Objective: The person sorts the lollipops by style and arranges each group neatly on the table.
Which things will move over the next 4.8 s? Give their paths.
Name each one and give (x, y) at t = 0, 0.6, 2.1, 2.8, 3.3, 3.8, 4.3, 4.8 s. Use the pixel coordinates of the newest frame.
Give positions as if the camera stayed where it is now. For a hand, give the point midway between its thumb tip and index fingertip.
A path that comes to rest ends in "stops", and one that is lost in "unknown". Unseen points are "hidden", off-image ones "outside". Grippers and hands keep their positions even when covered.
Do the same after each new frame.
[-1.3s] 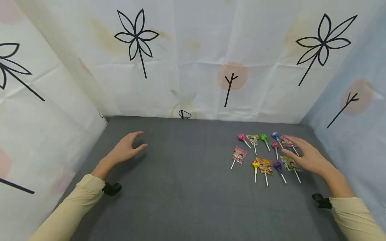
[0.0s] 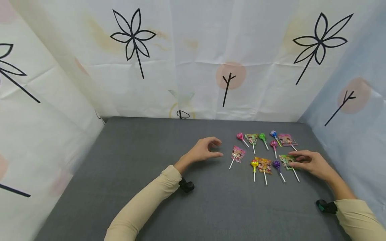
pink flat-wrapped lollipop: (238, 155) (238, 155) (238, 154) (235, 151) (233, 151) (221, 144) (206, 145) (195, 142)
left hand: (221, 150) (240, 152) (239, 154) (238, 151) (234, 149) (221, 144) (205, 144) (193, 141)

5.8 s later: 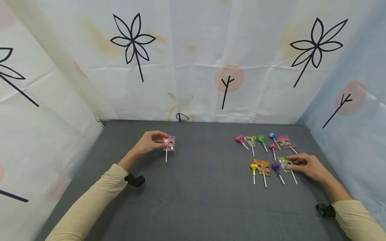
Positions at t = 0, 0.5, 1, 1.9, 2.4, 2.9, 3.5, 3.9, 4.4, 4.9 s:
pink flat-wrapped lollipop: (169, 143) (161, 145) (158, 145) stops
left hand: (166, 143) (158, 144) (156, 144) (153, 146) stops

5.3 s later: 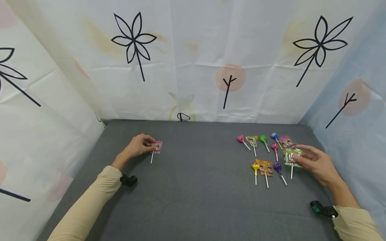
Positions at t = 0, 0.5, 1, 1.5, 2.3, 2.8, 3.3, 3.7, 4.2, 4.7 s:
green flat-wrapped lollipop: (293, 158) (266, 153) (244, 149) (225, 147) (195, 147) (180, 146) (170, 147) stops
right hand: (293, 154) (267, 149) (246, 148) (226, 145) (195, 144) (180, 144) (168, 144) stops

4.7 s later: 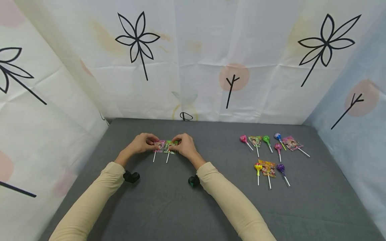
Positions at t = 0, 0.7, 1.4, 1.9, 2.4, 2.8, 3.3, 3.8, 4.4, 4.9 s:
right hand: (169, 145) (173, 143) (189, 141) (214, 143) (251, 142) (265, 150) (267, 158) (267, 163) (265, 167) (265, 167)

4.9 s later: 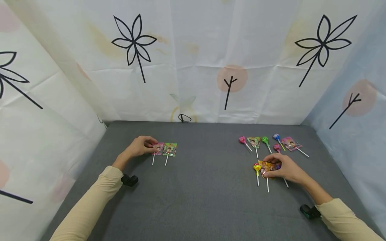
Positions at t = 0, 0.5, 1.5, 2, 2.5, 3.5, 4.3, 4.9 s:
orange flat-wrapped lollipop: (267, 168) (267, 168) (273, 160) (269, 152) (253, 148) (217, 148) (193, 151) (185, 150)
right hand: (264, 168) (265, 166) (271, 155) (268, 148) (253, 147) (216, 147) (193, 149) (182, 147)

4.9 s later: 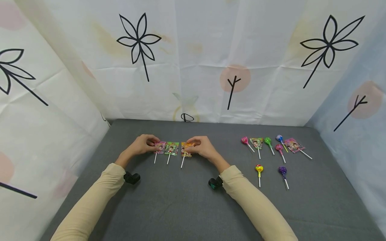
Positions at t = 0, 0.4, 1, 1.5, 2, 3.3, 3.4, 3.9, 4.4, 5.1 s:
right hand: (185, 147) (183, 147) (183, 147) (183, 147) (183, 148) (201, 142) (206, 143) (238, 146) (265, 146) (266, 139)

